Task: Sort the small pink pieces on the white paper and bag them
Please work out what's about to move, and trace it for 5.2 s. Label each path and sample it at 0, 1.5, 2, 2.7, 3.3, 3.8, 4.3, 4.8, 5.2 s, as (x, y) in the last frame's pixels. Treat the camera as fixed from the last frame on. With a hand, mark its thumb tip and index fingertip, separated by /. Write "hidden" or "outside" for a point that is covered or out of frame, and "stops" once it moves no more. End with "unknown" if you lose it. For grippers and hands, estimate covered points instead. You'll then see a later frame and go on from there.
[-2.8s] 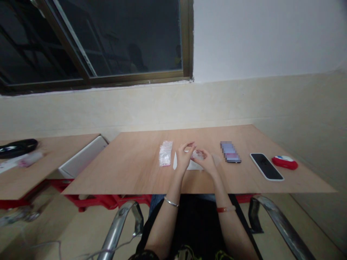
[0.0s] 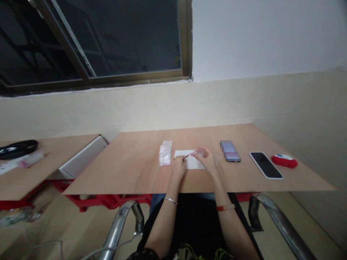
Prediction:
left hand: (185, 160)/(187, 157) (194, 160)/(195, 154) (194, 159)/(197, 157) (193, 160)/(196, 159) (194, 160)/(195, 160) (190, 149)/(190, 144) (195, 152)/(195, 147) (186, 151)/(187, 148) (194, 162)/(197, 161)

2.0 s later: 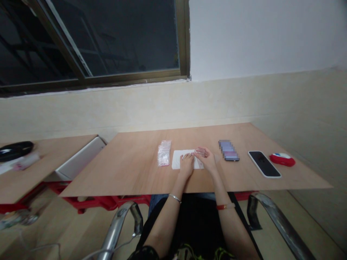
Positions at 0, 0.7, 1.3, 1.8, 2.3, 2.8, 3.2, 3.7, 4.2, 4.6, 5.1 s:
left hand: (193, 159)/(196, 157) (192, 160)/(194, 159) (193, 160)/(194, 160) (189, 149)/(188, 144) (193, 152)/(194, 147) (185, 151)/(186, 148) (193, 162)/(196, 161) (188, 153)/(187, 149) (194, 152)/(194, 146) (185, 156)/(186, 154) (186, 159)/(187, 158)

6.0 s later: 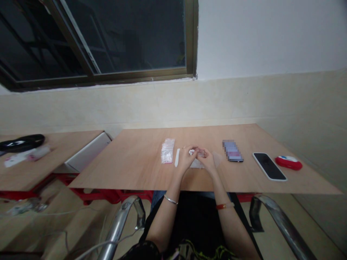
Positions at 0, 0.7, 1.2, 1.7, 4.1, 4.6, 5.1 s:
small clear zip bag: (200, 155) (200, 154) (200, 154) (200, 154) (189, 154) (190, 154) (193, 154)
left hand: (197, 151)/(199, 148) (188, 149)/(188, 147) (181, 159)/(182, 160) (178, 159)/(180, 155) (193, 156)/(191, 153) (194, 156)/(190, 153) (198, 157)/(196, 153)

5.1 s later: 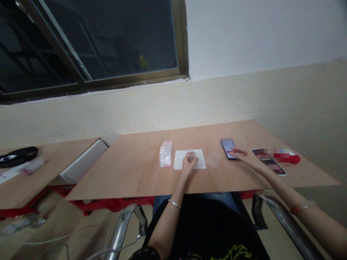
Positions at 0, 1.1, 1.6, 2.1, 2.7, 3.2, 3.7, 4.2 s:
left hand: (197, 158)/(194, 154) (187, 163)/(189, 161) (181, 153)/(181, 151) (189, 152)/(189, 150) (186, 151)/(187, 151) (186, 153)/(186, 153) (187, 153)/(187, 152) (189, 152)/(190, 153)
right hand: (233, 154)/(233, 149) (195, 147)/(198, 144) (191, 157)/(197, 149) (186, 162)/(190, 152) (190, 155)/(190, 150) (193, 153)/(194, 152) (194, 151)/(193, 152) (190, 153)/(189, 153)

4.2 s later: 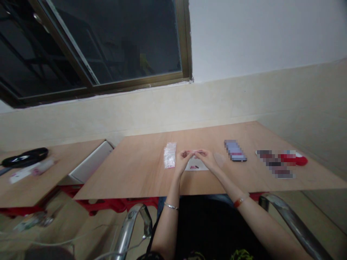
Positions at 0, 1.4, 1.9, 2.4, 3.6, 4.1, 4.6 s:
small clear zip bag: (194, 160) (170, 161) (169, 159) (170, 163) stops
dark smartphone with lit screen: (235, 150) (235, 150) (234, 149) (204, 145) (141, 178) stops
left hand: (193, 153)/(194, 153) (167, 157)/(167, 155) (177, 158)/(173, 152) (192, 160)/(191, 155) (195, 162)/(192, 156) (201, 164)/(200, 159) (205, 165)/(204, 159)
right hand: (195, 154)/(194, 154) (204, 154)/(205, 153) (230, 157)/(249, 151) (206, 146)/(205, 143) (137, 188)/(149, 168) (207, 159)/(207, 158) unknown

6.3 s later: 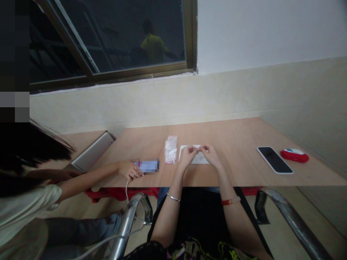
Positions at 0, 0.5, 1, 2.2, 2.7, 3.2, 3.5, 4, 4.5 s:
small clear zip bag: (199, 152) (199, 152) (198, 153) (198, 153) (203, 153) (210, 159) (211, 159) (206, 157) (206, 153)
left hand: (199, 149)/(199, 152) (196, 147)/(197, 151) (199, 144)/(198, 150) (197, 146)/(198, 151) (201, 149)/(201, 153) (207, 157)/(208, 156) (204, 159)/(208, 159) (201, 162)/(207, 154) (202, 152)/(205, 149)
right hand: (201, 148)/(199, 151) (200, 147)/(199, 150) (199, 143)/(198, 152) (197, 145)/(196, 151) (201, 148)/(203, 154) (210, 154)/(212, 157) (210, 154)/(211, 158) (207, 166)/(201, 152) (203, 158)/(202, 147)

